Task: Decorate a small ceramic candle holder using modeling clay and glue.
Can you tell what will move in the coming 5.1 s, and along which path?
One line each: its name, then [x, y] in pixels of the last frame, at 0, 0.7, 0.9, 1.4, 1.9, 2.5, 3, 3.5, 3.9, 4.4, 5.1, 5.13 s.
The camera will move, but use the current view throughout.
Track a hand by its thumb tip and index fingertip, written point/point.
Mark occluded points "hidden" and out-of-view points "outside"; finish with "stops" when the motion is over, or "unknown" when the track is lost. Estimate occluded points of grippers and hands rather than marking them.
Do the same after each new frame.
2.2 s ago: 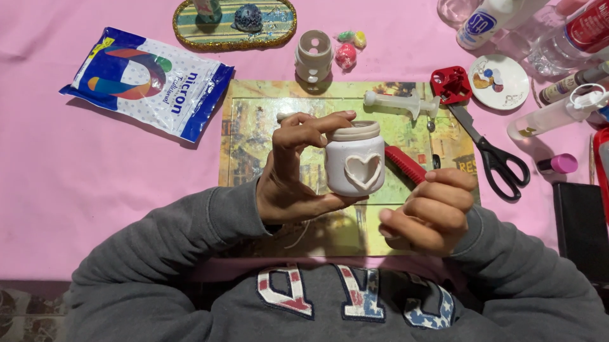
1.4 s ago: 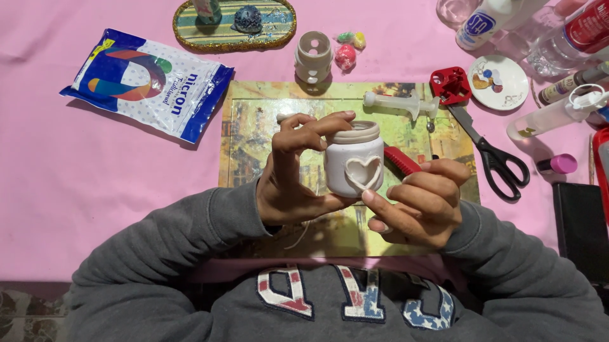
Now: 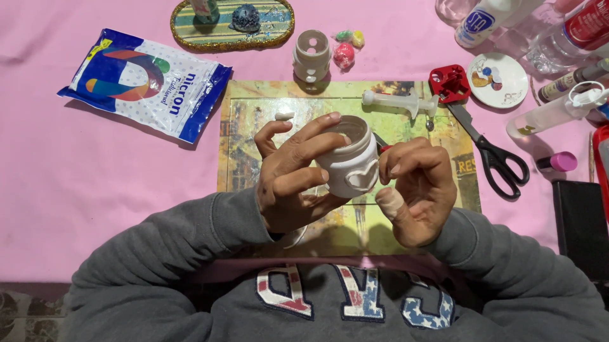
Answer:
white candle holder with clay heart: [350, 158] [346, 155] [348, 156] [349, 157] [357, 167] [356, 168] [352, 162] [349, 156] [350, 158] [354, 165] stops
left hand: [358, 192]/[321, 182] [355, 185]/[310, 164] [359, 186]/[312, 165] [360, 189]/[314, 161] [360, 205]/[319, 135] [355, 205]/[319, 144] [356, 198]/[322, 155] [360, 183]/[324, 161] [358, 191]/[321, 155] [357, 199]/[319, 136] [356, 205]/[323, 147] [355, 205]/[323, 148]
right hand: [385, 188]/[400, 174] [382, 223]/[366, 191] [388, 226]/[370, 195] [394, 249]/[377, 201] [408, 258]/[417, 230] [408, 240]/[405, 185] [406, 249]/[371, 184] [380, 240]/[356, 179] [412, 231]/[408, 180] [424, 233]/[412, 185] [448, 241]/[427, 193] [445, 241]/[422, 191]

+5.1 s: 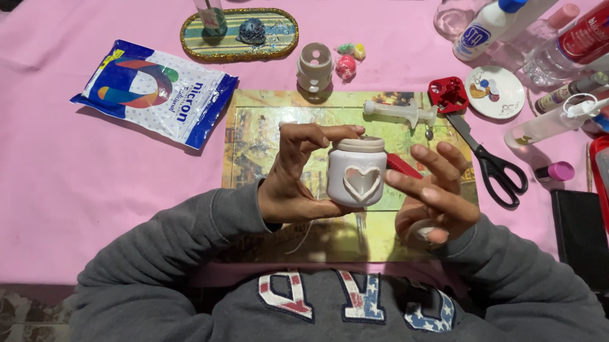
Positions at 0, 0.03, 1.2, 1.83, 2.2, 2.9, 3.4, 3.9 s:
white candle holder with clay heart: [357, 171] [357, 171] [351, 162] [348, 156] [345, 154] [336, 131] [328, 128] [329, 128]
left hand: [357, 206]/[325, 149] [356, 206]/[325, 150] [356, 201]/[315, 142] [363, 202]/[314, 136] [360, 199]/[310, 132] [342, 153]/[329, 125] [331, 149]/[327, 125] [334, 160]/[332, 123]
right hand: [446, 241]/[426, 194] [444, 241]/[421, 192] [436, 238]/[420, 193] [411, 231]/[420, 203] [404, 267]/[421, 249] [389, 163]/[414, 148] [419, 131]/[396, 143] [430, 134]/[401, 162]

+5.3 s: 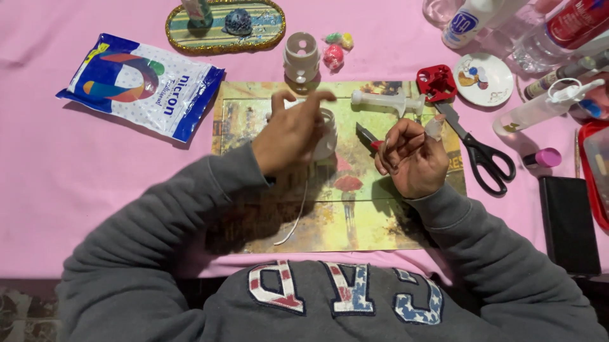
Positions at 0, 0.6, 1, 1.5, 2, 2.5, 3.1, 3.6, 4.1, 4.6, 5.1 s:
white candle holder with clay heart: [324, 135] [345, 104] [361, 80] [381, 50] stops
white candle holder with round holes: [301, 58] [301, 58] [301, 58] [315, 54] [315, 55] [339, 164] [346, 163] [340, 170] [355, 183] [344, 173] [342, 172]
translucent glue bottle with white nozzle: [537, 111] [537, 111] [537, 111] [535, 111] [534, 111] [533, 110] [550, 64] [543, 184] [538, 196] [523, 196] [515, 214]
left hand: [328, 129]/[334, 96] [369, 40]/[399, 25] [397, 57]/[411, 32] [306, 57]/[313, 47] [324, 66]/[318, 48] [334, 193]/[343, 154] [347, 186]/[357, 147] [345, 202]/[352, 159] [362, 218]/[356, 180] [351, 208]/[357, 170] [349, 204]/[354, 170]
right hand: [435, 124]/[389, 144] [405, 168]/[360, 184] [404, 173]/[361, 187] [423, 167]/[378, 173] [448, 151]/[399, 158] [531, 110]/[533, 94] [541, 86]/[571, 65] [569, 219]/[550, 164] [607, 165]/[529, 193] [557, 251]/[535, 161] [530, 190]/[505, 194]

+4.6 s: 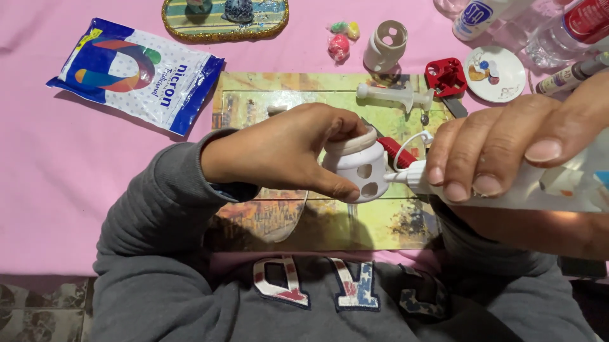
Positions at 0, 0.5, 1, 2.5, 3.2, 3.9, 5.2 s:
white candle holder with round holes: [358, 165] [356, 164] [358, 169] stops
translucent glue bottle with white nozzle: [538, 183] [527, 202] [524, 199] [526, 206] [527, 207] [522, 206] [526, 213]
left hand: [362, 201]/[367, 164] [359, 197]/[363, 164] [362, 203]/[360, 174] [364, 209]/[365, 175] [365, 208]/[359, 175] stops
right hand: [569, 236]/[549, 150] [542, 179]/[518, 182] [517, 174]/[472, 196] [583, 225]/[487, 184] [580, 218]/[486, 188] [584, 210]/[481, 183] [582, 227]/[481, 193]

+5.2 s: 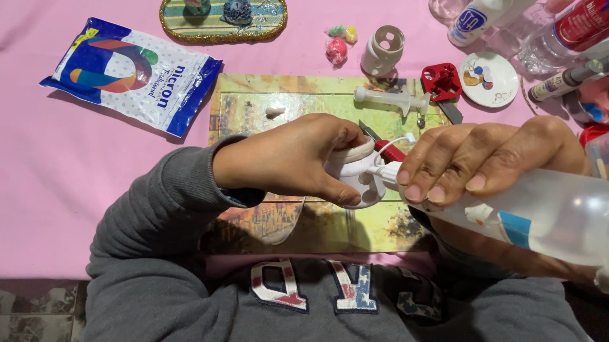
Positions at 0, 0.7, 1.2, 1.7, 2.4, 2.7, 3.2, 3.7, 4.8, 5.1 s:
white candle holder with round holes: [357, 173] [354, 169] [354, 169] [359, 171] [353, 161] [351, 160] [352, 162] [345, 152] [342, 145] [340, 138]
translucent glue bottle with white nozzle: [514, 207] [514, 208] [514, 211] [509, 204] [492, 207] [501, 199] [523, 194] [506, 79] [565, 120] [551, 135]
left hand: [359, 204]/[355, 177] [359, 199]/[344, 174] [357, 197]/[338, 169] [360, 202]/[347, 173] [354, 188]/[341, 167] [355, 188]/[348, 166] [350, 190]/[350, 169] [343, 177]/[346, 154] [339, 166]/[336, 144] [337, 158]/[339, 137]
right hand: [568, 222]/[473, 191] [570, 213]/[470, 192] [566, 219]/[471, 195] [556, 235]/[473, 189] [519, 213]/[450, 197] [540, 220]/[453, 189] [537, 207]/[496, 180] [469, 92]/[526, 58] [508, 131]/[515, 134] [445, 143]/[432, 138]

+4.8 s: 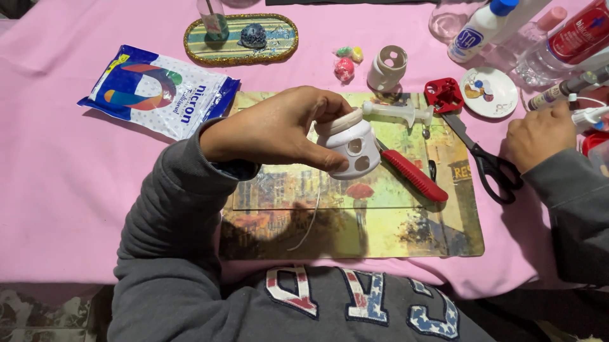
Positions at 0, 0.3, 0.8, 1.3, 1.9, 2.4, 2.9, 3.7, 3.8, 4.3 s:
white candle holder with round holes: [349, 145] [348, 139] [348, 142] [346, 143] [347, 146] [355, 158] [358, 164] [352, 155] stops
translucent glue bottle with white nozzle: [574, 122] [552, 131] stops
thin white clay strip: [314, 215] [314, 215] [314, 215] hidden hidden [395, 178] [380, 165] [370, 167] stops
left hand: [347, 166]/[344, 145] [345, 159]/[346, 138] [344, 162]/[351, 140] [344, 163]/[350, 139] [345, 165]/[349, 143] [358, 166]/[360, 155] [364, 163]/[337, 162] [362, 156]/[330, 152] [362, 157]/[326, 151] [361, 173]/[348, 156]
right hand: [517, 135]/[525, 139] [452, 146]/[439, 142] [300, 219]/[294, 219] [297, 233]/[285, 229] [312, 227]/[304, 233] [409, 177]/[400, 177] [394, 164]/[397, 153] [388, 169]/[386, 160] [387, 170]/[386, 158] [385, 169]/[395, 158]

